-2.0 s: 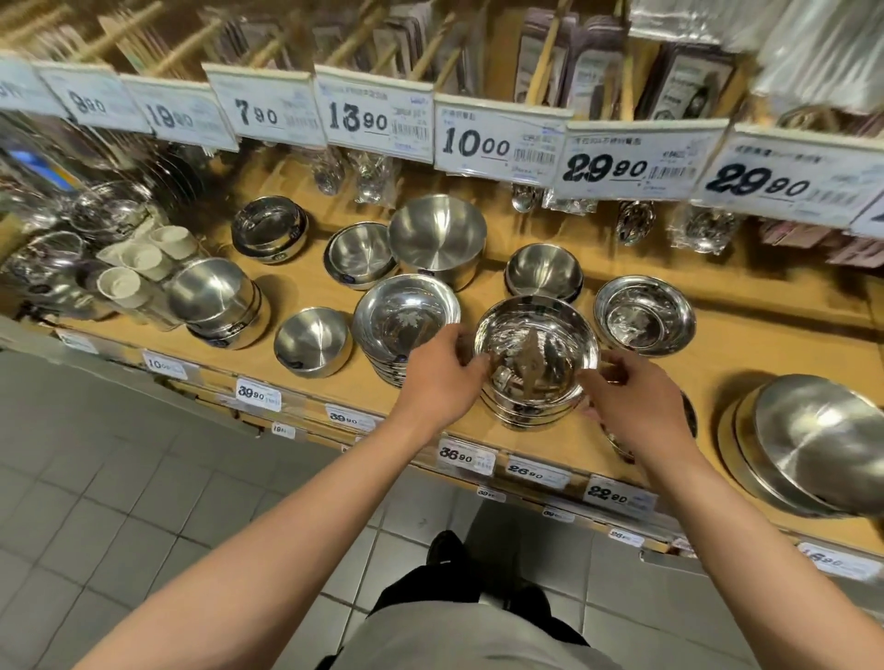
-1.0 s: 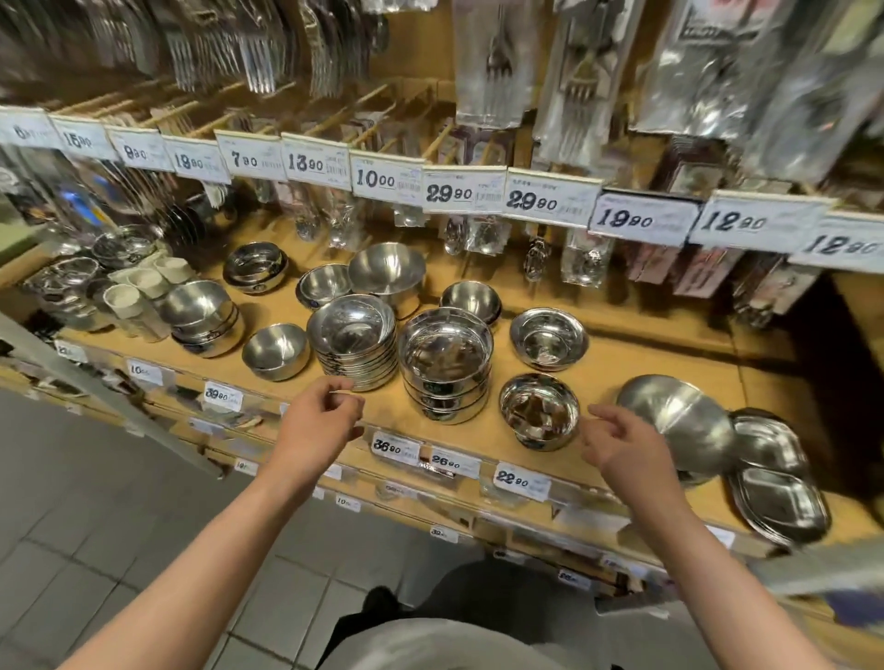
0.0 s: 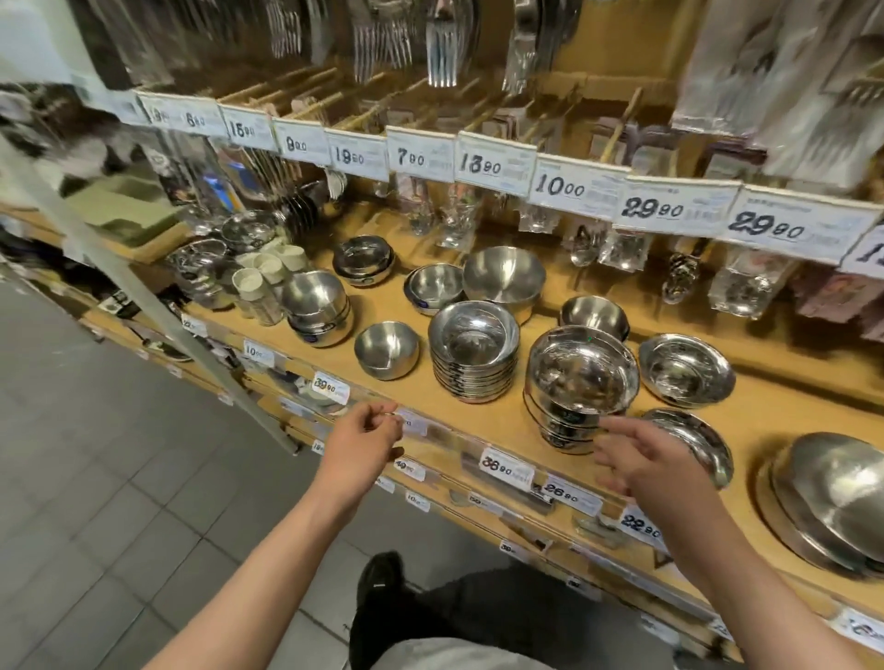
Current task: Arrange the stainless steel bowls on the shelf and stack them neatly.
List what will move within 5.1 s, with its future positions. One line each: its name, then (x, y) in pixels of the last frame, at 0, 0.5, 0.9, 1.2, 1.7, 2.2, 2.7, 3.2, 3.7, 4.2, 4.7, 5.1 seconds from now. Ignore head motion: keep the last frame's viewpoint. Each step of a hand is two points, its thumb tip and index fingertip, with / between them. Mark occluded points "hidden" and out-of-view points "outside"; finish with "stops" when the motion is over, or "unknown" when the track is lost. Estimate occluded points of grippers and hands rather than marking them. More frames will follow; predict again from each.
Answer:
small brushed steel bowl: (314, 296) (314, 296) (314, 296) (319, 295) (314, 295) (275, 265) (242, 292) (302, 284) (320, 296) (353, 300) (373, 314) (372, 310)
small brushed steel bowl: (320, 318) (320, 318) (320, 318) (320, 318) (320, 318) (320, 318) (322, 306) (376, 300) (386, 333) (376, 337) (369, 344) (369, 344)
left hand: (394, 416)/(399, 410) (262, 334)/(266, 332) (297, 291)/(299, 297) (301, 307)/(297, 307) (299, 307)/(294, 306) (261, 272)/(264, 271) (218, 302)/(228, 292) (281, 297)/(295, 287) (300, 306)/(319, 299) (334, 308)/(343, 312) (358, 320)/(364, 317) (352, 307)/(360, 312)
right hand: (599, 437)/(594, 421) (381, 351)/(376, 345) (383, 340)/(377, 335) (389, 345)/(382, 332) (367, 335)/(365, 326) (340, 300)/(355, 299) (342, 302)/(353, 309) (385, 316)/(400, 319) (393, 343)/(405, 350) (402, 338)/(394, 355) (383, 330)/(385, 331) (383, 331)/(390, 335)

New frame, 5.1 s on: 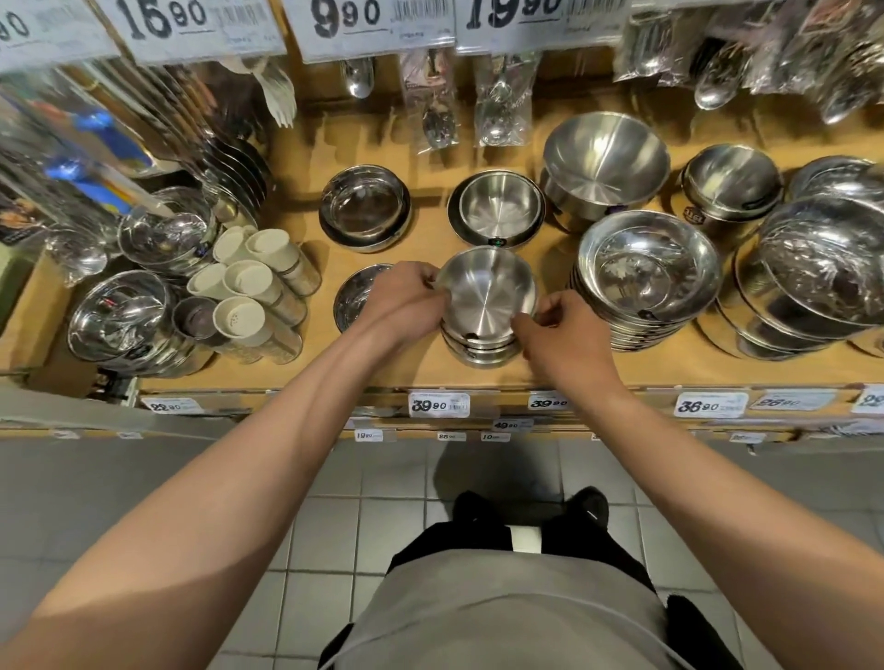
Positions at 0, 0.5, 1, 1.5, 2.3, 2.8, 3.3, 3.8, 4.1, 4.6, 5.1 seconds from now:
left hand: (441, 296)/(454, 298) (444, 310)/(453, 304) (449, 310)/(457, 310) (444, 278)/(452, 287) (470, 299)/(451, 293) (455, 293)/(455, 287) (452, 292)/(451, 287) (450, 283)/(453, 284) (445, 284)/(451, 289) (441, 218)/(440, 236) (469, 213)/(448, 204)
right hand: (513, 314)/(532, 317) (529, 302)/(516, 308) (521, 306)/(516, 317) (507, 310)/(517, 314) (514, 292)/(508, 297) (515, 294)/(509, 308) (518, 296)/(513, 307) (523, 297)/(521, 295) (524, 297)/(529, 307) (571, 246)/(563, 240) (610, 221)/(598, 204)

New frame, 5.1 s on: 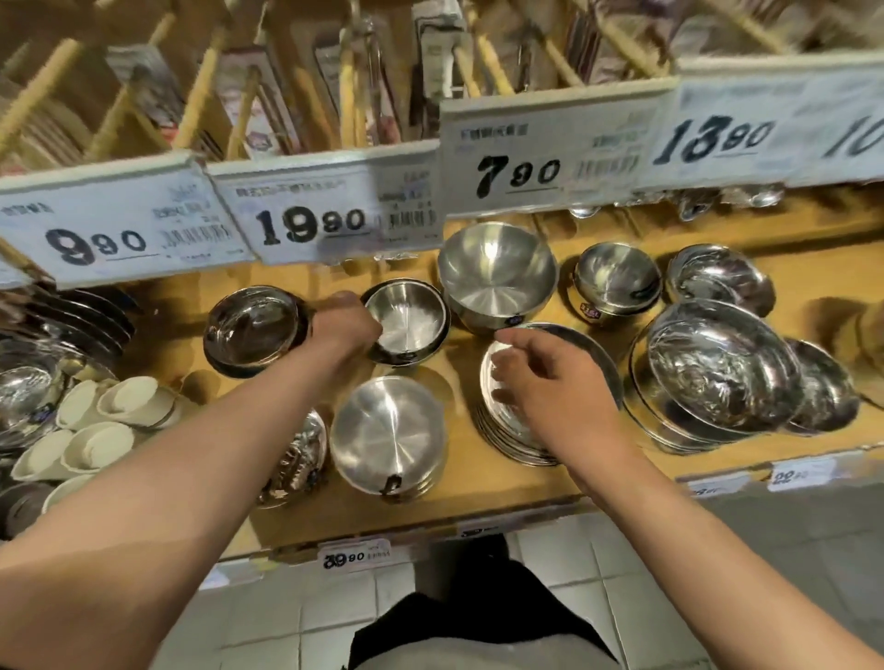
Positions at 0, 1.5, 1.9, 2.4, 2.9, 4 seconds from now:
small brushed steel bowl: (406, 316) (581, 305) (584, 320) (581, 315) (579, 314) (372, 420)
small brushed steel bowl: (617, 276) (617, 276) (610, 279) (634, 265) (656, 233) (467, 385)
left hand: (373, 326)/(352, 316) (511, 312)/(521, 292) (515, 337)/(525, 327) (511, 337)/(517, 326) (507, 330)/(512, 325) (332, 421)/(325, 411)
right hand: (504, 349)/(490, 332) (682, 258)/(672, 261) (626, 268)/(632, 263) (659, 259)/(665, 259) (685, 225)/(689, 226) (513, 403)/(512, 415)

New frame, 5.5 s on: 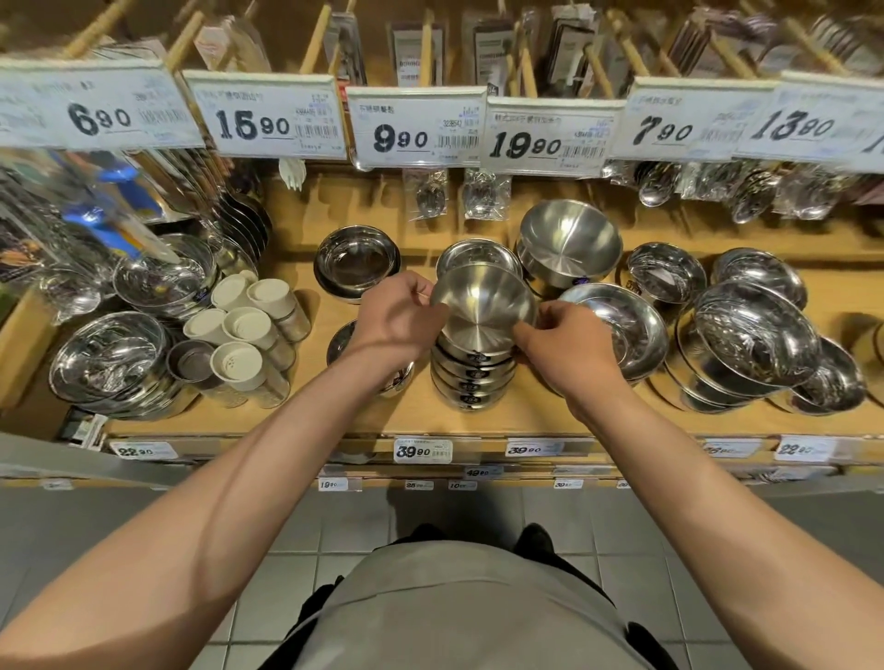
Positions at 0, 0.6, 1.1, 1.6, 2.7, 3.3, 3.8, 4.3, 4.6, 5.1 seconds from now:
left hand: (438, 304)/(436, 305) (436, 299)/(434, 307) (438, 303)/(429, 319) (450, 285)/(444, 303) (446, 287)/(444, 313) (446, 270)/(455, 300) (446, 274)/(462, 307) (448, 270)/(457, 300) (461, 272)/(470, 296) (467, 270)/(473, 289)
right hand: (513, 326)/(513, 329) (518, 313)/(516, 319) (509, 319)/(506, 318) (508, 313)/(505, 325) (522, 302)/(508, 324) (534, 300)/(507, 313) (527, 295)/(494, 307) (533, 293)/(496, 301) stops

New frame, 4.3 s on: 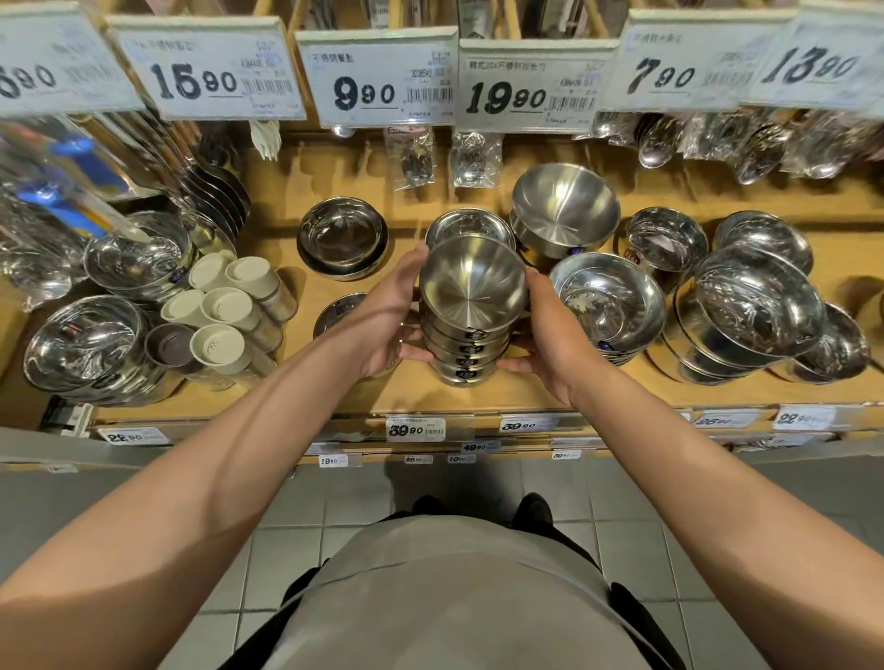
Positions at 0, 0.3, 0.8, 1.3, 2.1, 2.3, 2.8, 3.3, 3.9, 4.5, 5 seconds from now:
small brushed steel bowl: (466, 354) (467, 352) (468, 349) (468, 350) (469, 350) (466, 342) (465, 329) (463, 315) stops
small brushed steel bowl: (464, 366) (466, 365) (466, 362) (467, 362) (468, 361) (465, 355) (463, 342) (461, 329) stops
small brushed steel bowl: (463, 377) (464, 376) (465, 373) (465, 374) (467, 373) (464, 366) (462, 352) (460, 343) stops
small brushed steel bowl: (468, 337) (469, 338) (471, 335) (471, 334) (471, 334) (469, 325) (468, 311) (466, 297) stops
small brushed steel bowl: (474, 283) (474, 286) (477, 282) (476, 278) (476, 278) (474, 269) (472, 254) stops
left hand: (433, 242)/(445, 275) (446, 245)/(458, 270) (451, 242)/(461, 262) (454, 250)/(459, 262) (422, 280)/(449, 292) (424, 283)/(451, 289) (417, 274)/(437, 271) (326, 367)/(331, 362) (464, 375)/(473, 367) (648, 397)/(653, 389) (752, 318)/(723, 328)
right hand: (523, 265)/(486, 275) (523, 270)/(488, 280) (526, 266)/(489, 275) (526, 261)/(489, 272) (519, 298)/(498, 295) (516, 294)/(491, 288) (513, 279)/(486, 281) (550, 361)/(528, 360) (716, 420)/(689, 414) (880, 451)/(849, 448) outside

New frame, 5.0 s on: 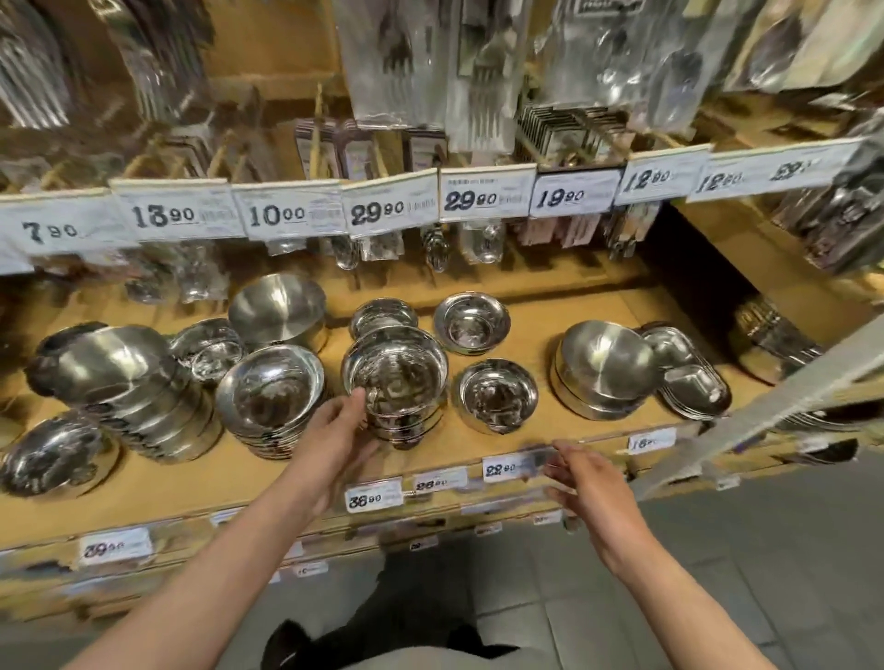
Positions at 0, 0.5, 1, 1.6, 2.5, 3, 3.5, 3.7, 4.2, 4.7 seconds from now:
left hand: (363, 387)/(371, 397) (384, 388)/(376, 402) (385, 405)/(390, 404) (376, 412)/(379, 410) (281, 429)/(291, 454) (283, 431)/(281, 420) (270, 417)/(279, 424) (286, 424)/(291, 443) (308, 352)/(309, 360) (271, 332)/(280, 330)
right hand: (563, 449)/(547, 449) (540, 406)/(537, 406) (518, 409)/(524, 395) (466, 411)/(463, 413) (515, 390)/(502, 388) (536, 409)/(524, 406) (520, 388)/(509, 387) (518, 373)/(508, 371) (494, 315)/(500, 307) (494, 336)/(495, 338)

